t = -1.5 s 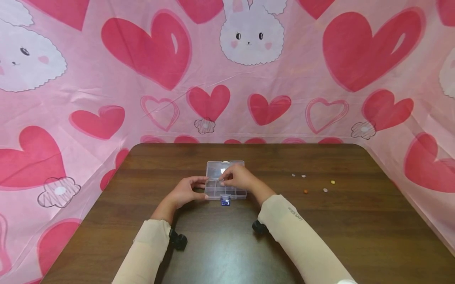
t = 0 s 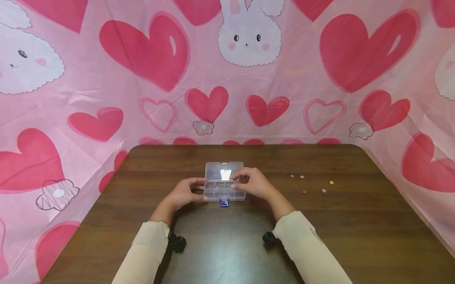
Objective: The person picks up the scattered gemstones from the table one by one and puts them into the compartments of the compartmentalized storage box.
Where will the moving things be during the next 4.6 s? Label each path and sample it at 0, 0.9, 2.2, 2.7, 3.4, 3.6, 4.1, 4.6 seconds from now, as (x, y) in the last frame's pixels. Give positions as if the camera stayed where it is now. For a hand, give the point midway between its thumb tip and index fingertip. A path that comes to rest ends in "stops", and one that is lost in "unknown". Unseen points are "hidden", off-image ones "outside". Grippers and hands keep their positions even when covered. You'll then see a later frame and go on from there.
right hand: (231, 185) (247, 183) (272, 186) (278, 189) (291, 189) (295, 189) (304, 189) (313, 189)

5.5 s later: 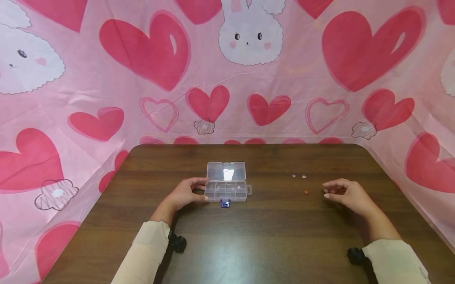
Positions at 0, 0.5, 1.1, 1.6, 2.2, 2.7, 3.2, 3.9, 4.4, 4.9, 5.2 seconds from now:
pale pink gemstone: (326, 191) (326, 191) (326, 192) (327, 191) (319, 189) (310, 188) (302, 189) (293, 187) (286, 186) (277, 186) (272, 186)
right hand: (327, 192) (329, 194) (329, 196) (329, 193) (321, 190) (313, 191) (304, 191) (294, 187) (287, 187) (278, 188) (273, 188)

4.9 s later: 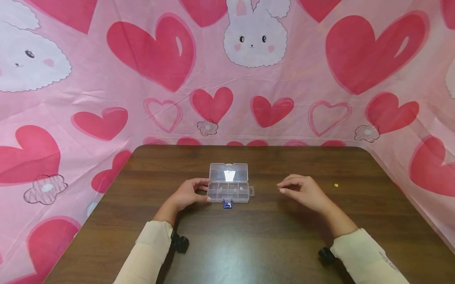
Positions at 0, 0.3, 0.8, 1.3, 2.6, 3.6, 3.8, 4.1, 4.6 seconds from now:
pale pink gemstone: (279, 189) (275, 188) (269, 188) (259, 189) (234, 185) (218, 184) (216, 184) (215, 185) hidden
right hand: (281, 190) (276, 190) (269, 190) (259, 192) (234, 186) (216, 185) stops

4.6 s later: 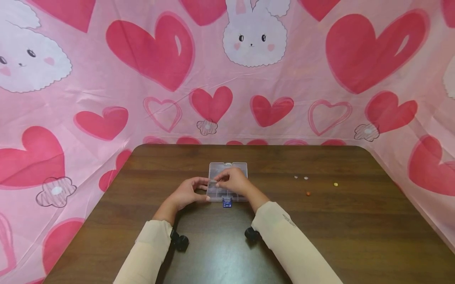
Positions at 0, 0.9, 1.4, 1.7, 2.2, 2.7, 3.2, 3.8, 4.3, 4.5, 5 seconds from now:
right hand: (214, 184) (224, 185) (229, 185) (233, 185) (237, 186) (244, 188) (251, 191) (258, 192) (268, 192) (272, 192) (282, 193)

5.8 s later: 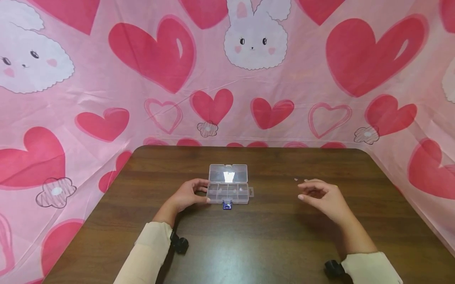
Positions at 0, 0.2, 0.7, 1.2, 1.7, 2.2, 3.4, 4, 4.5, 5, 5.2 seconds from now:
orange gemstone: (308, 196) (308, 196) (308, 196) (308, 196) (308, 196) (307, 197) (298, 192) (291, 190) (284, 190) (276, 188) (273, 188)
right hand: (301, 193) (305, 194) (311, 194) (313, 196) (311, 198) (309, 199) (300, 193) (292, 192) (285, 191) (277, 191) (273, 191)

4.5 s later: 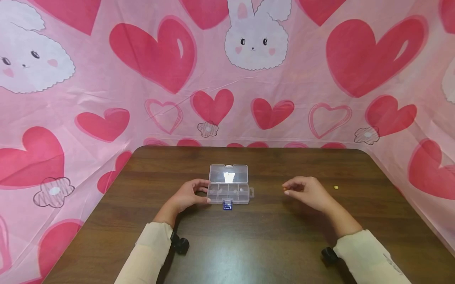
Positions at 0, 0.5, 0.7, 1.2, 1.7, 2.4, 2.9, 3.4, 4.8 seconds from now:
orange gemstone: (285, 189) (277, 188) (274, 188) (265, 188) (254, 189) (246, 192) hidden hidden hidden
right hand: (285, 191) (278, 191) (274, 191) (265, 192) (254, 192) (245, 196) (245, 197) (249, 192) (271, 190)

